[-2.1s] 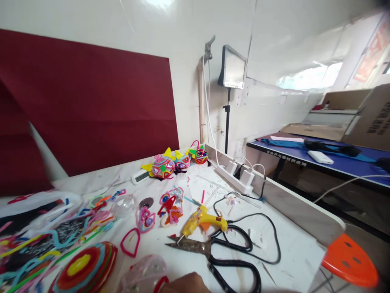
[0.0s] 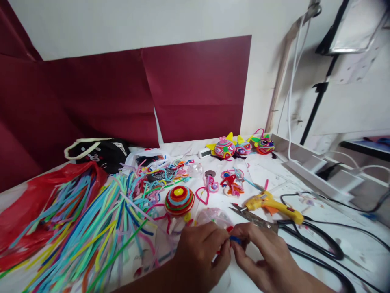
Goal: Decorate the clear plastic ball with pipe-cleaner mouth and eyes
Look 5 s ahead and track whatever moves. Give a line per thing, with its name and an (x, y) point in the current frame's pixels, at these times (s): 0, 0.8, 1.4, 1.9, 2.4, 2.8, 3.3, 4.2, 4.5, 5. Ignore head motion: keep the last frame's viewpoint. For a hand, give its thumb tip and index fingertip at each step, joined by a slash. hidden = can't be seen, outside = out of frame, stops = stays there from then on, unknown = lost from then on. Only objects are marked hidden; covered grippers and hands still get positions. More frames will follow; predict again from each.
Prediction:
blue pipe-cleaner eye coil: (235, 240) hidden hidden (243, 224) (238, 224) (235, 230) (233, 234) (234, 229) (233, 233) (230, 226)
right hand: (237, 243)/(233, 244) (234, 251)/(224, 246) (218, 255)/(215, 247) (240, 231)/(244, 219) (239, 225)/(237, 216) (235, 234)/(237, 224) (232, 238)/(234, 227) (235, 239)/(236, 225) (234, 238)/(235, 233) (233, 228)/(229, 231)

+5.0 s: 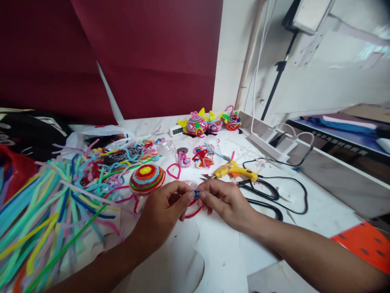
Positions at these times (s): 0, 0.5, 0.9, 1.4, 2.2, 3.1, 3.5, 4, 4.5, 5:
clear plastic ball with red mouth: (190, 198) (190, 198) (190, 198) (190, 198) (187, 200) (206, 198) (222, 181) (212, 184) (200, 183) (192, 182)
blue pipe-cleaner eye coil: (197, 194) (197, 195) (197, 194) (206, 179) (204, 186) (222, 165) (237, 151) (228, 156) (222, 161) (216, 165)
left hand: (194, 193)/(192, 199) (196, 190)/(190, 202) (196, 191)/(192, 204) (178, 178)/(173, 171) (183, 213)/(180, 183) (191, 210)/(201, 197) (208, 196)/(202, 165) unknown
right hand: (199, 195)/(196, 198) (199, 204)/(194, 195) (197, 202)/(196, 194) (203, 181)/(206, 179) (206, 190)/(205, 188) (222, 164)/(220, 168) (237, 149)/(236, 153) (227, 156)/(228, 158) (221, 163)/(221, 163) (217, 168)/(217, 167)

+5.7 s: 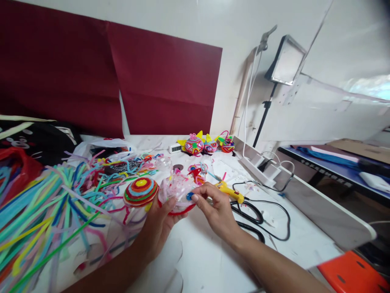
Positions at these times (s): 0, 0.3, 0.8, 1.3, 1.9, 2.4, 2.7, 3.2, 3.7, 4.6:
blue pipe-cleaner eye coil: (190, 196) (188, 197) (187, 201) (188, 203) (189, 204) (189, 203) (188, 198) (178, 195) (178, 196) (184, 199)
left hand: (177, 196)/(171, 179) (177, 197)/(173, 182) (177, 198)/(173, 184) (180, 199)/(173, 180) (181, 200)/(177, 189) (179, 200)/(176, 187) (184, 204)/(175, 184) (177, 197)/(173, 184) (178, 197)/(168, 184) (176, 192)/(171, 176)
right hand: (193, 195)/(191, 197) (195, 203)/(190, 201) (191, 207)/(187, 205) (191, 208)/(188, 203) (191, 204)/(192, 198) (188, 206)/(197, 180) (188, 205)/(196, 177) (177, 204)/(188, 177) (179, 209)/(190, 178) (186, 204)/(187, 171)

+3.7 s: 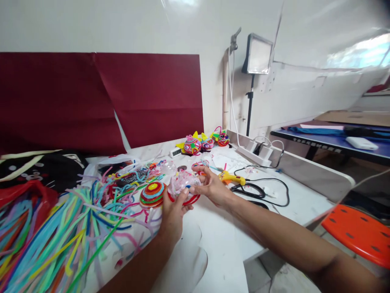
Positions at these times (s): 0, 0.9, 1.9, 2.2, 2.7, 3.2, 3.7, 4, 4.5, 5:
clear plastic ball with red mouth: (185, 186) (189, 187) (175, 185) (178, 186) (182, 188) (180, 190) (183, 190) stops
blue pipe-cleaner eye coil: (188, 187) (193, 187) (175, 181) (179, 183) (182, 188) (180, 190) (184, 188) (186, 186) stops
left hand: (188, 188)/(177, 181) (185, 184)/(178, 173) (174, 180)/(166, 173) (179, 182)/(169, 174) (185, 185)/(172, 178) (185, 184)/(168, 180) unknown
right hand: (191, 194)/(194, 170) (195, 189)/(190, 165) (215, 166)/(215, 169) (221, 180)/(218, 184) (218, 215)/(222, 222) (216, 211)/(221, 215) (234, 202)/(234, 205) (250, 202)/(246, 202) (250, 201)/(243, 194) (251, 197)/(244, 191)

